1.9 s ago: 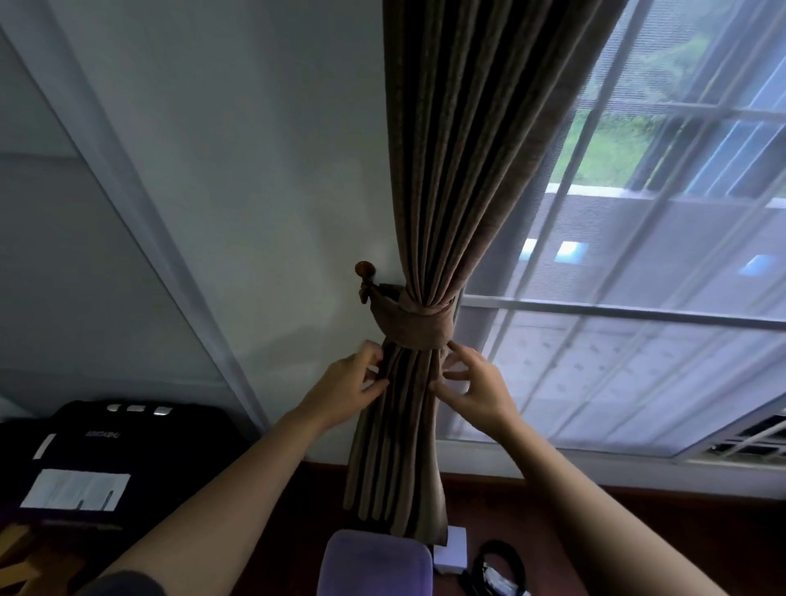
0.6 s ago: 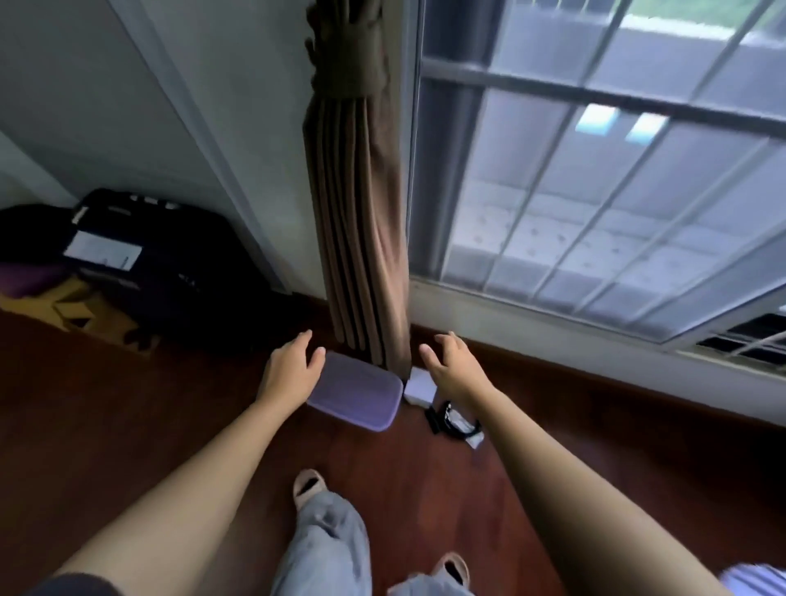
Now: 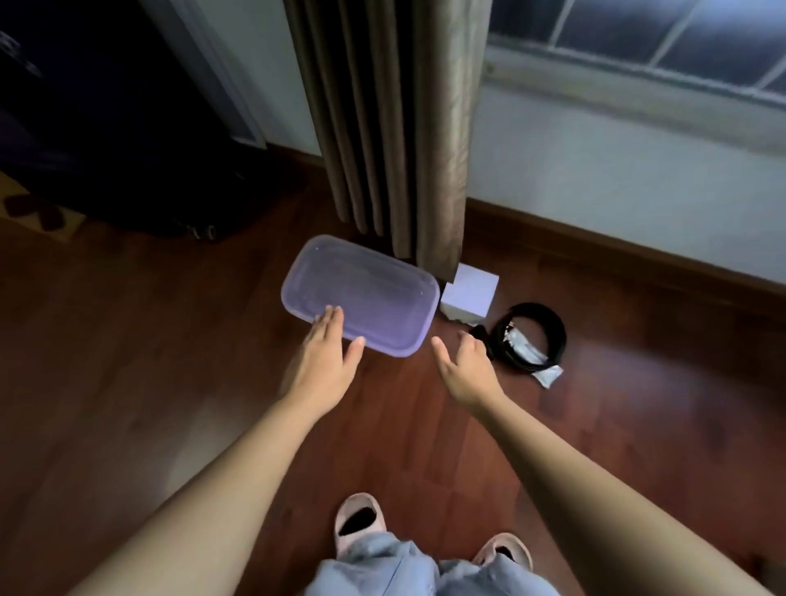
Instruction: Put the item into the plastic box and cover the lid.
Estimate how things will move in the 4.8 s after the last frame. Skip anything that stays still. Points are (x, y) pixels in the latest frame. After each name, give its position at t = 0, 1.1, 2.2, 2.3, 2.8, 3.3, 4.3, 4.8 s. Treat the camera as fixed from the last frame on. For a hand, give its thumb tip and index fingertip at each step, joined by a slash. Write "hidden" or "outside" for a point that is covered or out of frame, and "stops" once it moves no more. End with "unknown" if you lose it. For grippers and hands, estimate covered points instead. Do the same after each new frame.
translucent purple plastic box: (360, 299) (378, 356) (504, 424) stops
translucent purple lid: (360, 294) (379, 352) (507, 419) (508, 419) (512, 417) (681, 399) (661, 426) (661, 426)
small white cardboard box: (469, 294) (469, 294) (469, 294) (469, 294) (469, 294) (469, 294) (473, 291) (488, 281)
left hand: (355, 333)/(333, 301) (337, 301)/(324, 295) (474, 363)/(458, 352) (474, 365)/(458, 355) (484, 355)/(466, 351) (517, 383)/(507, 355) (493, 315)/(464, 288) (486, 285)/(470, 276)
right hand: (433, 338)/(458, 331) (446, 374)/(446, 370) (590, 419)/(589, 415) (591, 417)/(590, 412) (608, 420)/(614, 409) (711, 476)/(698, 471) (583, 431)/(600, 404) (593, 438)/(605, 406)

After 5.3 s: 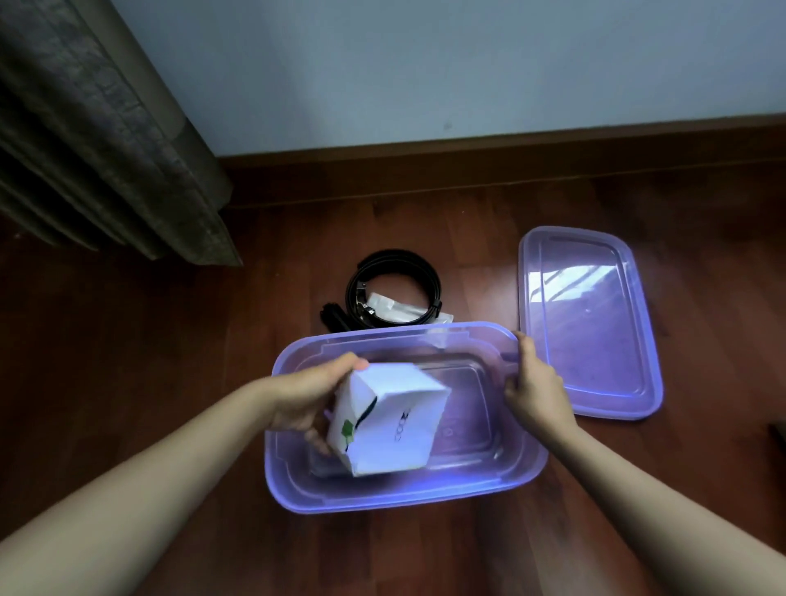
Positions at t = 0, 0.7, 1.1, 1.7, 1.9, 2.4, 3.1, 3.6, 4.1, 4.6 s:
small white cardboard box: (388, 418) (362, 393) (339, 397) (339, 397) (339, 397) (339, 397) (339, 397) (342, 390) stops
coiled black belt: (394, 290) (394, 290) (394, 290) (396, 289) (397, 277) (450, 395) stops
silvery white plastic packet: (408, 312) (408, 312) (408, 312) (408, 312) (408, 312) (408, 312) (408, 312) (408, 312) (410, 315) (427, 280)
left hand: (365, 360)/(372, 406) (365, 462)/(407, 396) (386, 378)/(384, 342) (365, 290)/(346, 297) (363, 272)/(354, 279) (434, 354)/(429, 343) (392, 424)/(390, 379) (405, 434)/(410, 379) (377, 316)/(381, 289) (391, 287)/(390, 282)
right hand: (522, 381)/(513, 333) (521, 379)/(512, 331) (520, 380)/(511, 332) (520, 381)/(512, 331) (516, 373)/(510, 330) (522, 344)/(510, 330) (488, 373)/(500, 363) stops

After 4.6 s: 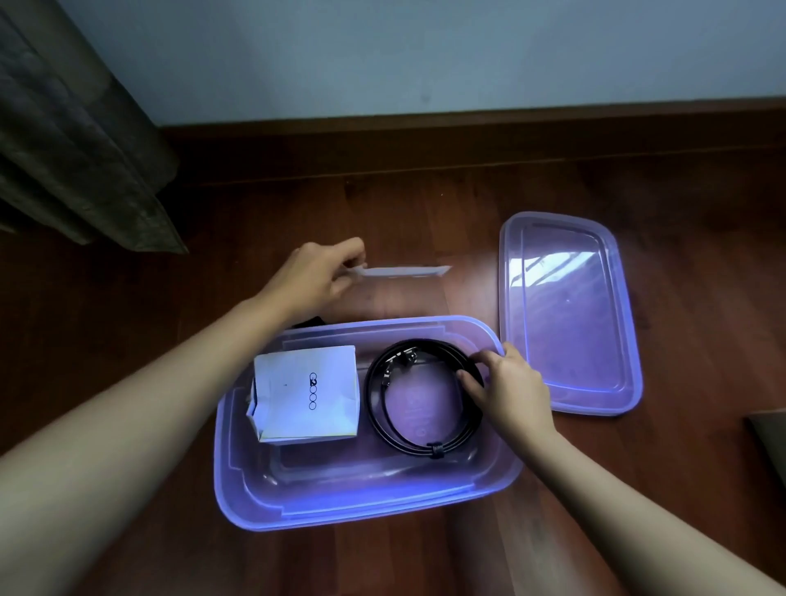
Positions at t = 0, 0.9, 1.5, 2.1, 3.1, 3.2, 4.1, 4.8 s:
translucent purple lid: (569, 311) (569, 311) (569, 311) (569, 311) (583, 306) (588, 287) (382, 375) (373, 406)
silvery white plastic packet: (399, 270) (423, 356) (412, 356) (425, 358) stops
small black oblong case: (309, 323) (309, 323) (300, 314) (438, 390) (442, 413) (444, 412) hidden hidden
left hand: (360, 278)/(358, 272) (420, 358)/(403, 349) (284, 309)/(303, 296) (408, 380)/(404, 375) (431, 412)/(427, 405) (430, 403)/(434, 379) (238, 342)/(227, 316) (238, 389)/(220, 361)
right hand: (463, 368)/(475, 358) (464, 377)/(448, 354) (466, 381)/(447, 352) (508, 341)/(507, 315) (598, 377)/(605, 391) (616, 360)/(625, 373) (506, 357)/(518, 334) (484, 382)/(501, 347)

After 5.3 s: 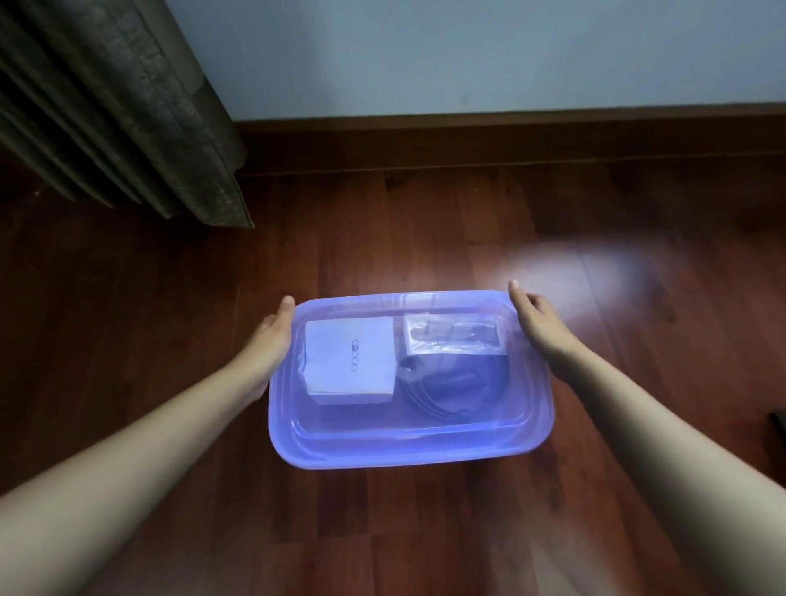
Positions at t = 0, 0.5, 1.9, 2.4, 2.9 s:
translucent purple plastic box: (410, 383) (410, 382) outside outside outside
translucent purple lid: (410, 375) (410, 373) outside outside outside
left hand: (291, 297)/(304, 314) (279, 296)/(306, 335) outside unknown
right hand: (508, 283)/(506, 302) (523, 285)/(513, 306) outside/(47, 244) outside/(34, 222) (27, 218)/(69, 229)

